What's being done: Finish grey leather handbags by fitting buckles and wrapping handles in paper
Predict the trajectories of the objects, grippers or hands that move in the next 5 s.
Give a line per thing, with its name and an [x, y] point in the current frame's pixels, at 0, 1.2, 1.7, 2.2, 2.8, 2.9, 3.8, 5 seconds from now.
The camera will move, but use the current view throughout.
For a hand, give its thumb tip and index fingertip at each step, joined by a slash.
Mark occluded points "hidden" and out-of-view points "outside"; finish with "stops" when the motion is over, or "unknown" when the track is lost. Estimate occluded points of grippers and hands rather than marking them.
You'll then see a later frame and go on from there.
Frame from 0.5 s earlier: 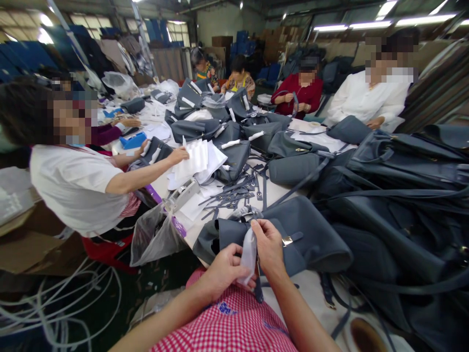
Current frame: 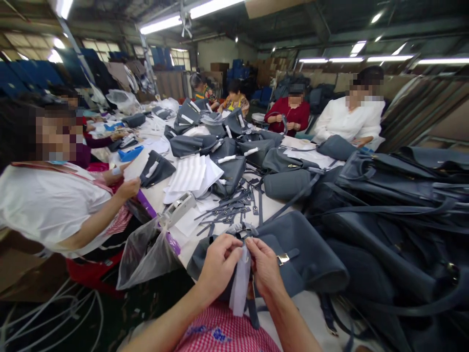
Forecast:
grey leather handbag with gold buckle: [233, 262] [237, 253] [239, 255] [231, 264] stops
translucent white paper wrap: [240, 279] [234, 263] [235, 263] [238, 270] [238, 288] [238, 287] [234, 283] [231, 288]
left hand: [239, 252]/[245, 255] [251, 242]/[250, 239] [251, 242]/[249, 240] [251, 241]/[247, 243] [240, 250]/[246, 253] [239, 251]/[244, 250] [236, 254]/[237, 252] [236, 254]/[228, 258]
right hand: [247, 239]/[247, 248] outside unknown

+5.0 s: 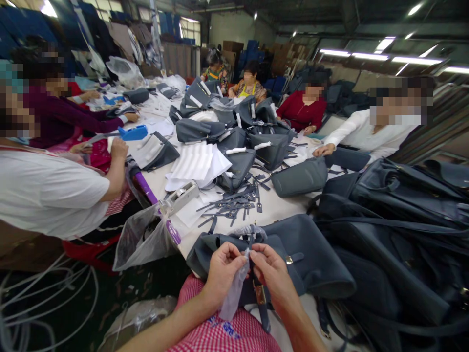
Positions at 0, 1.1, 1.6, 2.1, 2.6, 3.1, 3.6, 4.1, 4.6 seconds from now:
grey leather handbag with gold buckle: [233, 262] [232, 259] [241, 223] [302, 174] [302, 174] [302, 174] [302, 174] [302, 174] hidden
grey leather handbag with gold buckle and zipper: [312, 255] [312, 255] [312, 255] [312, 255] [283, 231] [291, 235] [276, 256] [287, 277] [283, 270]
translucent white paper wrap: [235, 286] [244, 278] [249, 202] [326, 154] hidden hidden hidden hidden hidden
left hand: [248, 256]/[237, 259] [246, 269]/[242, 266] unknown
right hand: [251, 250]/[251, 252] [263, 245]/[261, 221] [284, 176]/[280, 168] [379, 162]/[375, 161] [281, 258]/[271, 245] [266, 232]/[264, 238] [254, 266]/[247, 273] [297, 274]/[281, 269] [279, 264]/[266, 261]

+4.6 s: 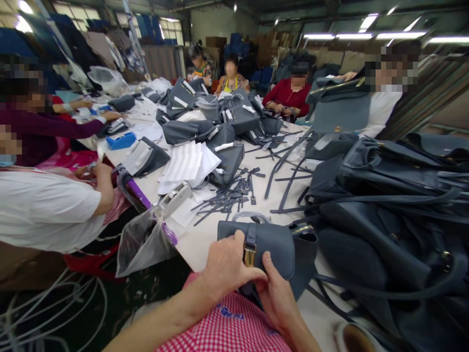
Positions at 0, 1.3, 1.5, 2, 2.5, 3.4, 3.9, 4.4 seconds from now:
grey leather handbag with gold buckle and zipper: [267, 256] [265, 262] [263, 264] [269, 262] [257, 261] [242, 210] [232, 236] [221, 249]
left hand: [266, 275]/[244, 252] [246, 270]/[239, 270] [243, 266]/[243, 272] [182, 231]/[189, 214] [236, 224]/[238, 229] [198, 179]/[200, 177] [220, 253]/[230, 251] [235, 263]/[234, 260]
right hand: [262, 251]/[252, 250] [258, 254]/[248, 252] [257, 254]/[248, 252] [264, 246]/[263, 242] [267, 248]/[259, 230] [256, 233]/[257, 239] unknown

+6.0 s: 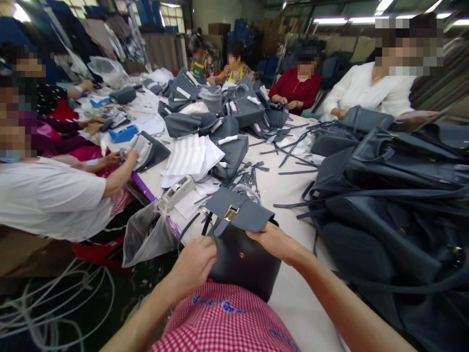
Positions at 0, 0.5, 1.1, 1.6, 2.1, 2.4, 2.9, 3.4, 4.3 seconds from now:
grey leather handbag with gold buckle and zipper: [243, 244] [237, 234] [237, 233] [239, 232] [234, 234] [234, 237] [232, 237] [232, 237] [233, 242]
left hand: [215, 256]/[218, 262] [292, 245]/[298, 242] [277, 248]/[278, 256] [283, 261]/[285, 267] [282, 255]/[282, 263] [283, 261]/[282, 269] [282, 264]/[283, 271] [281, 258]/[282, 266] [275, 252]/[282, 242]
right hand: [246, 231]/[241, 228] [225, 244]/[225, 237] [326, 270]/[310, 262] [296, 267]/[295, 273] [297, 266]/[293, 279] [307, 265]/[291, 261] [295, 268]/[293, 274] [291, 270]/[285, 276] [284, 263]/[281, 269]

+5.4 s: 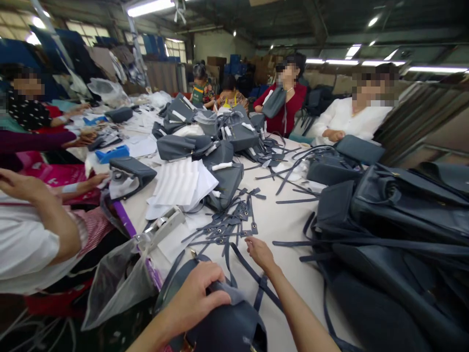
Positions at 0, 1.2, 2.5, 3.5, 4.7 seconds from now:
grey leather handbag with gold buckle and zipper: [214, 308] [257, 323] [250, 315] [251, 305] [252, 306]
grey leather tag strap: hidden [282, 335] [252, 346] [252, 315] [247, 312]
left hand: [228, 293]/[219, 295] [276, 264]/[266, 276] [233, 339]/[246, 339] [247, 333]/[251, 318] [251, 326]/[245, 311]
right hand: [244, 242]/[245, 242] [289, 349]/[276, 347] [250, 342]/[245, 316] [248, 326]/[245, 310] [256, 328]/[253, 304]

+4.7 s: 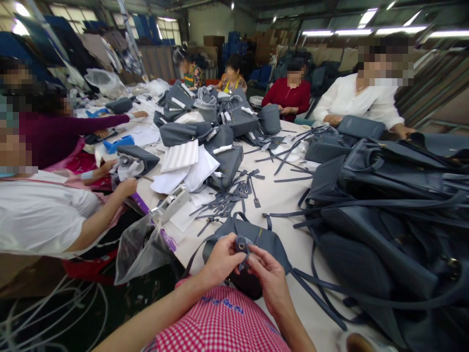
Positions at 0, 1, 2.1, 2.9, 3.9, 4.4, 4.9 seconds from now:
grey leather handbag with gold buckle and zipper: [248, 252] [248, 255] [247, 255] [250, 246] [243, 244] stops
grey leather tag strap: [243, 251] [236, 258] [229, 292] [237, 252] [223, 256] hidden hidden
left hand: [246, 259]/[242, 251] [232, 250]/[235, 256] [244, 246]/[235, 251] [257, 233]/[246, 225] [231, 257]/[224, 246] unknown
right hand: [248, 258]/[248, 247] [240, 267]/[242, 256] [235, 321]/[235, 320] [234, 277]/[226, 272] [355, 350]/[341, 334] outside outside

